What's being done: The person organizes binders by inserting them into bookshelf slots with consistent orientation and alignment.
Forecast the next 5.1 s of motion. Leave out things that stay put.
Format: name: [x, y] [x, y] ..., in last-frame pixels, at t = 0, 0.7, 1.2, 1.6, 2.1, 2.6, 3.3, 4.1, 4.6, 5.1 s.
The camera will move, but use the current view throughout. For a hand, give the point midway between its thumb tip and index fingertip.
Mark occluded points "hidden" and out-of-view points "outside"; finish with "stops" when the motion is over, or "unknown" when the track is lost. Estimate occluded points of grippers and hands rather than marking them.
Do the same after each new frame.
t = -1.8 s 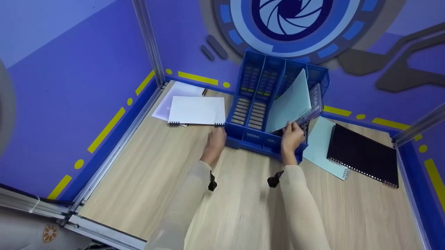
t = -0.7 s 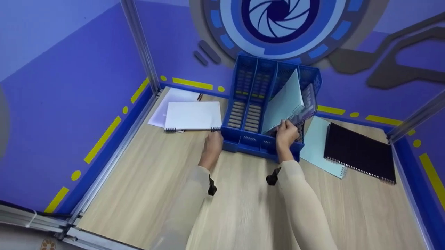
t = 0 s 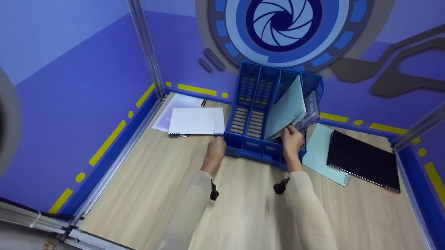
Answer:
left hand: [226, 146] [226, 145] [229, 141] [245, 148] [281, 172] [294, 184] [321, 189] [327, 173] [337, 171] [340, 168]
right hand: [288, 129] [308, 156] [320, 179] [333, 196] [337, 209] [343, 216] [345, 218] [342, 209] [348, 208] [352, 210]

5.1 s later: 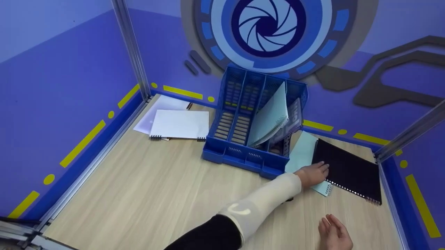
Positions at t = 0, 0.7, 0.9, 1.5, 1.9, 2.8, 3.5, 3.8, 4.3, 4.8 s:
black spiral notebook: [348, 170] [340, 168] [338, 167] [329, 159] [327, 163] [325, 173] [325, 182] [327, 180] [332, 181] [338, 179]
left hand: [322, 177] [318, 187] [318, 187] [314, 182] [309, 184] [301, 190] [294, 195] [291, 196] [269, 183] [220, 155]
right hand: [332, 221] [331, 203] [333, 202] [331, 200] [326, 194] [334, 187] [333, 193] [334, 194] [335, 195] [341, 197]

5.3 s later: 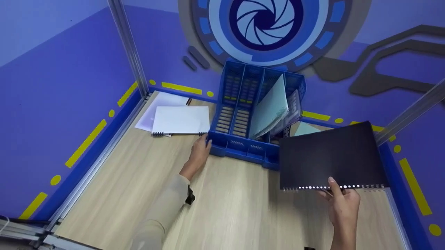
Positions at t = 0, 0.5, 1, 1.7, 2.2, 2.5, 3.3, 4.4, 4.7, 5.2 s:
black spiral notebook: [332, 158] [305, 149] [291, 138] [282, 131] [279, 120] [279, 115] [265, 106] [263, 107] [262, 105] [258, 99]
right hand: [333, 178] [306, 172] [291, 160] [279, 150] [277, 140] [276, 134] [262, 128] [261, 129] [258, 128] [252, 121]

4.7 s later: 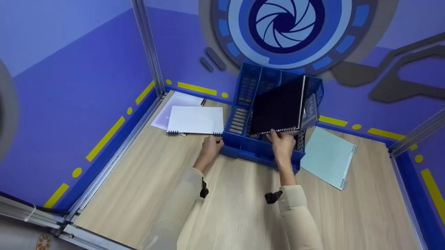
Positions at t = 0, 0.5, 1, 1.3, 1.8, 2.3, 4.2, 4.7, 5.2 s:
black spiral notebook: [278, 108] [274, 102] [278, 101] [280, 102] [267, 106] [264, 107] stops
right hand: [274, 131] [267, 123] [272, 126] [274, 127] [263, 129] [260, 127] [267, 128] [287, 154] [313, 190]

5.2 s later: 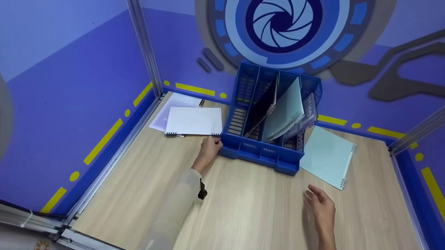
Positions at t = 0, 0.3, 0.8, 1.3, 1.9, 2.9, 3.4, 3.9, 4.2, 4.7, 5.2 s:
mint green spiral notebook: [327, 156] [327, 156] [327, 156] [327, 156] [327, 156] [327, 156] [329, 156] [331, 160] [337, 170] [338, 176] [338, 175]
left hand: [223, 146] [226, 145] [245, 158] [277, 181] [298, 193] [322, 192] [328, 189] [321, 191] [320, 196] [327, 202] [332, 208]
right hand: [313, 190] [327, 203] [341, 214] [343, 219] [346, 218] [348, 218] [355, 219] [351, 217] [351, 219] [355, 218] [353, 215]

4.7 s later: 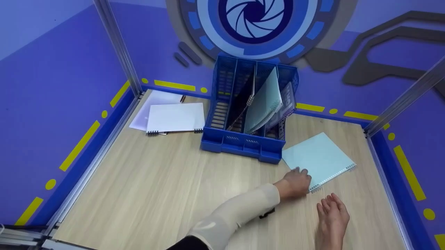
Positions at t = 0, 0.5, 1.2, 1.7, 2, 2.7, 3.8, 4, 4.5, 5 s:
mint green spiral notebook: [318, 160] [318, 160] [319, 161] [319, 162] [320, 163] [320, 166] [321, 168] [322, 170] [331, 164] [337, 155]
left hand: [310, 186] [315, 192] [314, 194] [311, 192] [309, 191] [304, 192] [236, 160] [226, 153] [208, 138] [205, 135]
right hand: [335, 199] [334, 196] [334, 193] [330, 185] [326, 178] [327, 181] [326, 181] [328, 185] [336, 179] [342, 173]

